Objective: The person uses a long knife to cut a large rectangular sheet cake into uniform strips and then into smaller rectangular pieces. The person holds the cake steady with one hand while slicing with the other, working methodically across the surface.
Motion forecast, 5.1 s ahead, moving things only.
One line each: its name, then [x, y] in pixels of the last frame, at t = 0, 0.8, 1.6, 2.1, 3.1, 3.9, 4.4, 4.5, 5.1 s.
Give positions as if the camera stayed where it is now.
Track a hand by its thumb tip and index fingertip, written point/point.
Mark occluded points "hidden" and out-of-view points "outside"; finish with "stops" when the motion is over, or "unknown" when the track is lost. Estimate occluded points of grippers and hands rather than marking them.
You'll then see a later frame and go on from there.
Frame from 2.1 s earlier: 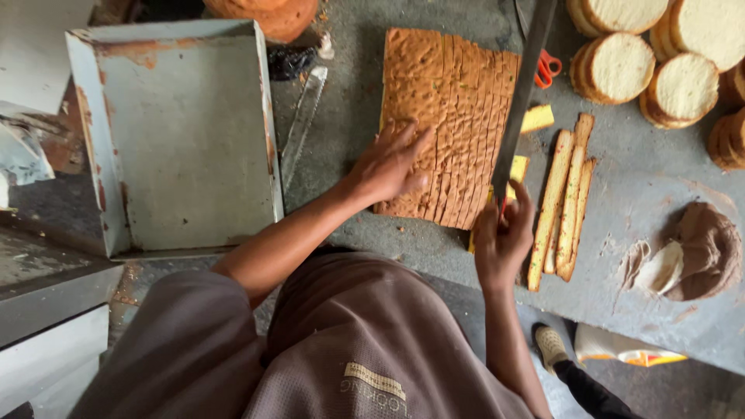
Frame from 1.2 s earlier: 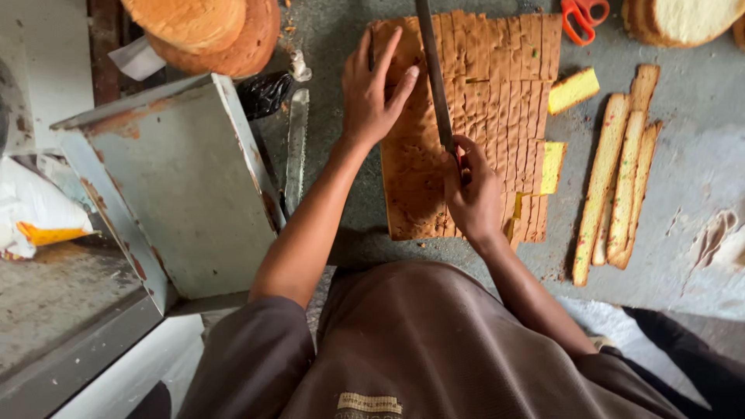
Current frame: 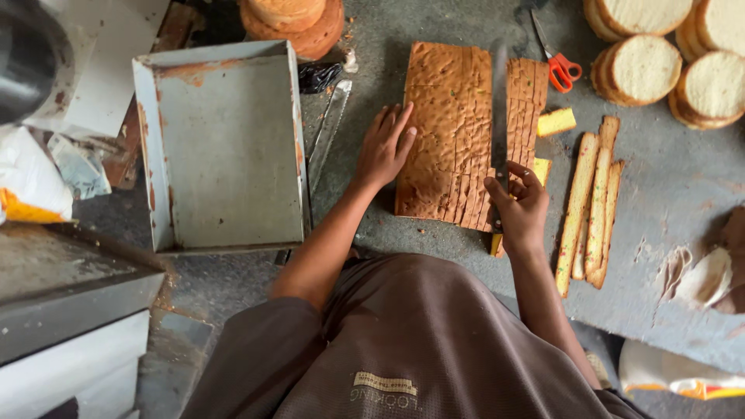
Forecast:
long serrated knife: [499, 130] [519, 148] [555, 136] [532, 168] [551, 166] [544, 172] [537, 148] [538, 143] [562, 89]
yellow cake slice: [555, 121] [555, 121] [555, 121] [555, 121] [554, 111] [550, 107] [544, 90] [543, 81] [546, 40]
yellow cake slice with fruit specks: [540, 171] [540, 171] [540, 171] [540, 171] [540, 171] [538, 170] [532, 157] [532, 149] [547, 105]
left hand: [415, 131]/[410, 102] [405, 141]/[400, 116] [411, 157]/[399, 125] [419, 226]/[396, 147] [424, 225]/[406, 151] [424, 223]/[404, 151] [429, 218]/[406, 147] [433, 214]/[406, 144] [434, 204]/[400, 130]
right hand: [490, 183]/[504, 167] [505, 201]/[519, 185] [532, 201]/[550, 185] [522, 239]/[530, 226] [530, 240]/[544, 227] [526, 240]/[537, 224] [528, 227]/[535, 208] [532, 220]/[538, 202] [543, 180]/[558, 162]

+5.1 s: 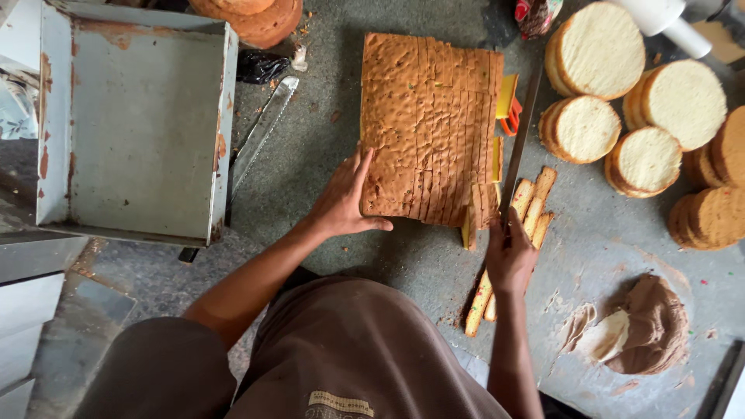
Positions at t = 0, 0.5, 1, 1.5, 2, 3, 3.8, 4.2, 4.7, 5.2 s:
long serrated knife: [521, 137] [423, 111] [421, 94] [421, 88] [419, 99] [419, 86] [415, 109] [417, 124] [418, 161] [414, 181]
left hand: [389, 230]/[364, 150] [407, 110]/[395, 68] [407, 106]/[413, 64] [414, 103]/[414, 64] [408, 108]/[415, 63] [419, 99]/[416, 59] [412, 167]/[412, 110] [407, 185]/[406, 127] stops
right hand: [495, 221]/[510, 206] [427, 172]/[434, 156] [422, 165]/[427, 148] [424, 156]/[426, 138] [419, 150]/[422, 140] [425, 150]/[426, 139] [417, 168]/[423, 156] [418, 179]/[422, 163] [419, 190]/[420, 177] [415, 211]/[418, 196]

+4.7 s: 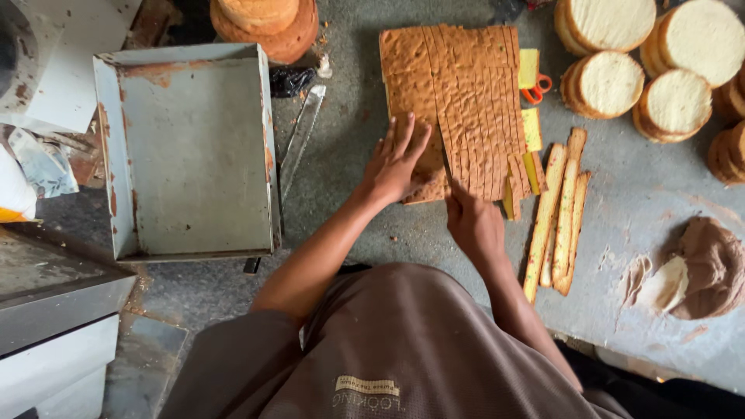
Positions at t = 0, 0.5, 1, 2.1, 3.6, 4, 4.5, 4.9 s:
long serrated knife: [445, 157] [443, 178] [444, 195] [491, 246] [437, 71] [429, 47] [427, 71] [435, 99]
left hand: [437, 181]/[429, 124] [431, 180]/[429, 126] [433, 183]/[429, 130] [407, 131]/[379, 93] [420, 63]/[417, 36] [420, 66]/[414, 41] [418, 58]/[413, 35] [423, 85]/[417, 44]
right hand: [449, 187]/[448, 173] [447, 208]/[449, 192] [445, 230]/[448, 214] [481, 314]/[495, 298] [449, 144]/[453, 126] [440, 115]/[444, 99] [439, 114]/[442, 104] [447, 141]/[446, 129]

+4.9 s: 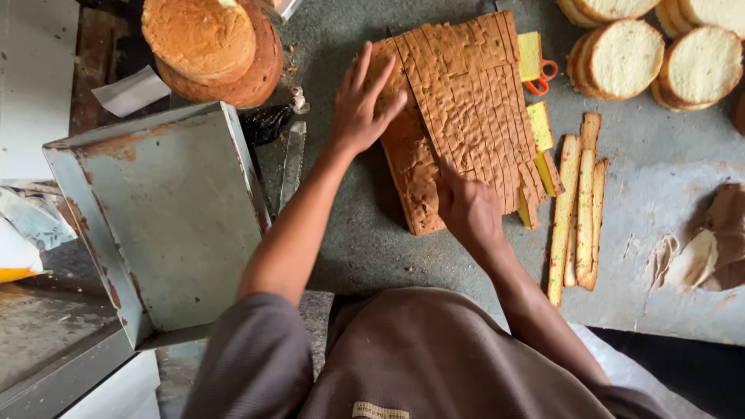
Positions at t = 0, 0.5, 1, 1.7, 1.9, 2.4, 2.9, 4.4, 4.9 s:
long serrated knife: [424, 122] [443, 162] [439, 160] [443, 197] [442, 191] [448, 238] [442, 238] [403, 105] [399, 104]
left hand: [408, 104]/[396, 60] [419, 172]/[408, 111] [418, 209]/[410, 143] [418, 199]/[406, 140] [419, 198]/[407, 140] [418, 201]/[404, 139] [411, 207]/[401, 144] [391, 87]/[378, 44] [398, 96]/[378, 44]
right hand: [442, 169]/[439, 153] [453, 200]/[451, 182] [453, 204]/[451, 189] [450, 227]/[450, 211] [450, 229]/[452, 213] [449, 256]/[452, 239] [448, 264]/[449, 246] [426, 185]/[430, 164] [425, 183]/[429, 161]

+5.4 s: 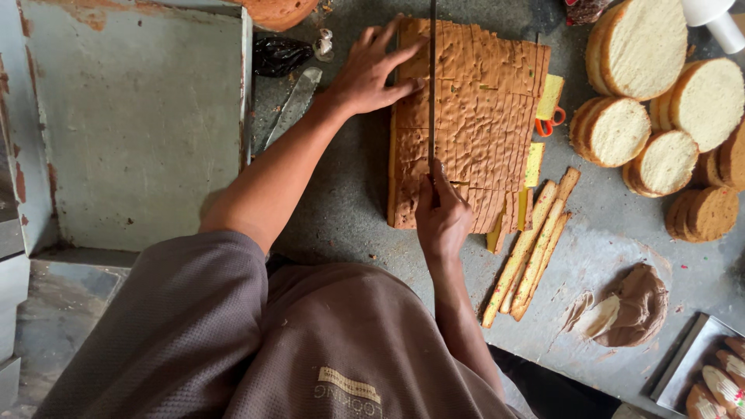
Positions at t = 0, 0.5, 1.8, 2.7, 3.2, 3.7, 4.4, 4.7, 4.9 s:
long serrated knife: [432, 93] [434, 96] [431, 137] [433, 164] [419, 179] [418, 180] [416, 197] [411, 199] [410, 203]
left hand: [416, 93]/[418, 44] [418, 100]/[421, 42] [415, 95]/[417, 45] [408, 171]/[415, 110] [400, 186]/[405, 129] [393, 202]/[400, 134] [389, 197]/[400, 133] [388, 193]/[397, 131] [390, 191]/[396, 129]
right hand: [429, 180]/[438, 162] [433, 179]/[441, 160] [430, 181]/[434, 165] [429, 201]/[434, 183] [417, 215]/[422, 200] [413, 215]/[417, 197] [408, 229]/[414, 211] [403, 237]/[407, 219] [404, 240]/[411, 223]

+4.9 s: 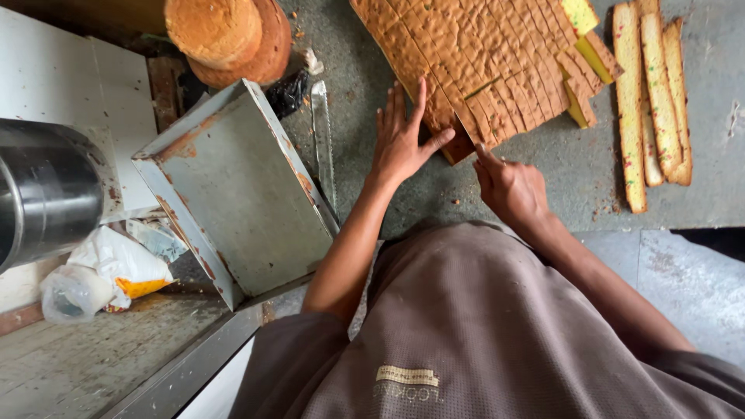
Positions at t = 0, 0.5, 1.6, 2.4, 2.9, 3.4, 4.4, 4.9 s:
long serrated knife: [468, 135] [484, 160] [510, 175] [445, 26] [401, 16] [396, 13] [404, 20] [422, 42]
left hand: [452, 136]/[420, 80] [454, 138]/[422, 81] [469, 128]/[434, 68] [407, 40]/[366, 5] [406, 32]/outside [410, 29]/outside [405, 22]/outside [434, 73]/[421, 30]
right hand: [483, 172]/[482, 152] [493, 193]/[492, 171] [526, 211]/[524, 187] [481, 122]/[485, 99] [443, 87]/[441, 62] [441, 86]/[438, 63] [439, 69]/[437, 52] [452, 90]/[451, 71]

